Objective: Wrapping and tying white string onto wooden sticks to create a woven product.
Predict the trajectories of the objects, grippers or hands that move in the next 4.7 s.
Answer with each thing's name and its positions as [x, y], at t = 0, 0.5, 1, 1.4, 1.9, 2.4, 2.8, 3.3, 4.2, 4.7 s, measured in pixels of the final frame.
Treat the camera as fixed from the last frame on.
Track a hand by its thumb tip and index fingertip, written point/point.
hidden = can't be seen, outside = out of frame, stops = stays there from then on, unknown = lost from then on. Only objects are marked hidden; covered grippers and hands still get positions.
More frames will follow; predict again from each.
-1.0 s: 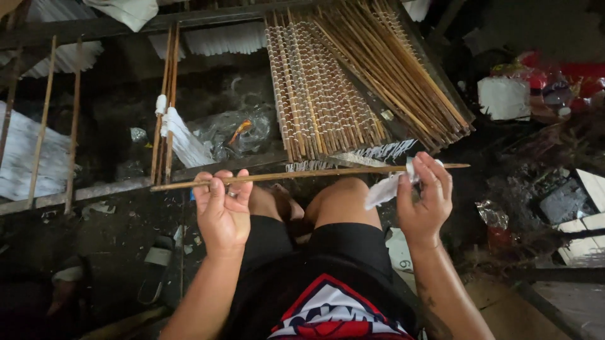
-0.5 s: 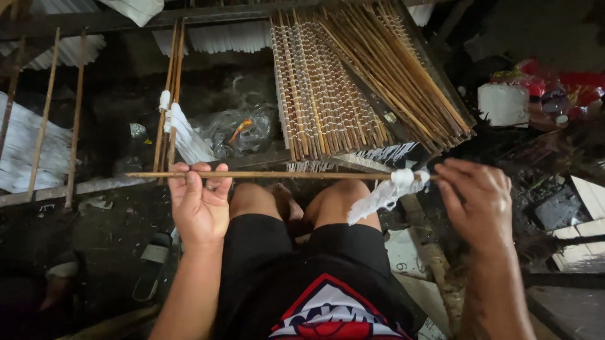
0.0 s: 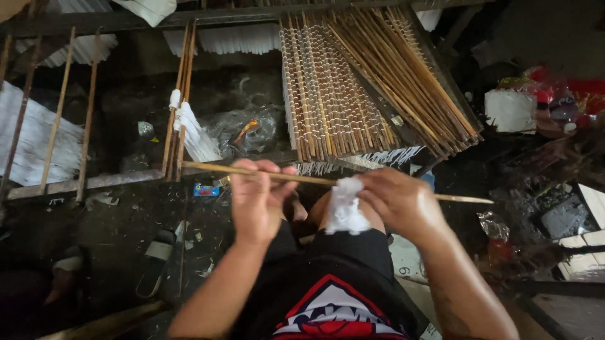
long thin wooden stick: [337, 183] [312, 179] [313, 170] [315, 165] [320, 174] [320, 174] [317, 181] [327, 181] [323, 176] [321, 174]
bundle of white strings: [347, 205] [320, 203] [327, 193] [338, 199] [335, 203] [335, 210] [336, 209] [332, 208] [338, 208] [333, 200]
left hand: [262, 173]/[253, 169] [243, 170]/[233, 165] [311, 179]/[319, 176] [320, 183]/[331, 176] [319, 184]/[322, 183] [313, 184]/[312, 180] [340, 199]/[340, 200] [293, 179]/[303, 176] [340, 196]/[319, 212] [310, 184]/[314, 176]
right hand: [360, 194]/[359, 185] [330, 186]/[327, 176] [349, 184]/[336, 168] [341, 181]/[331, 164] [341, 189]/[342, 183] [344, 192]/[341, 179] [342, 190]/[323, 167] [354, 189]/[338, 177] [358, 186]/[339, 175] [350, 189]/[339, 166]

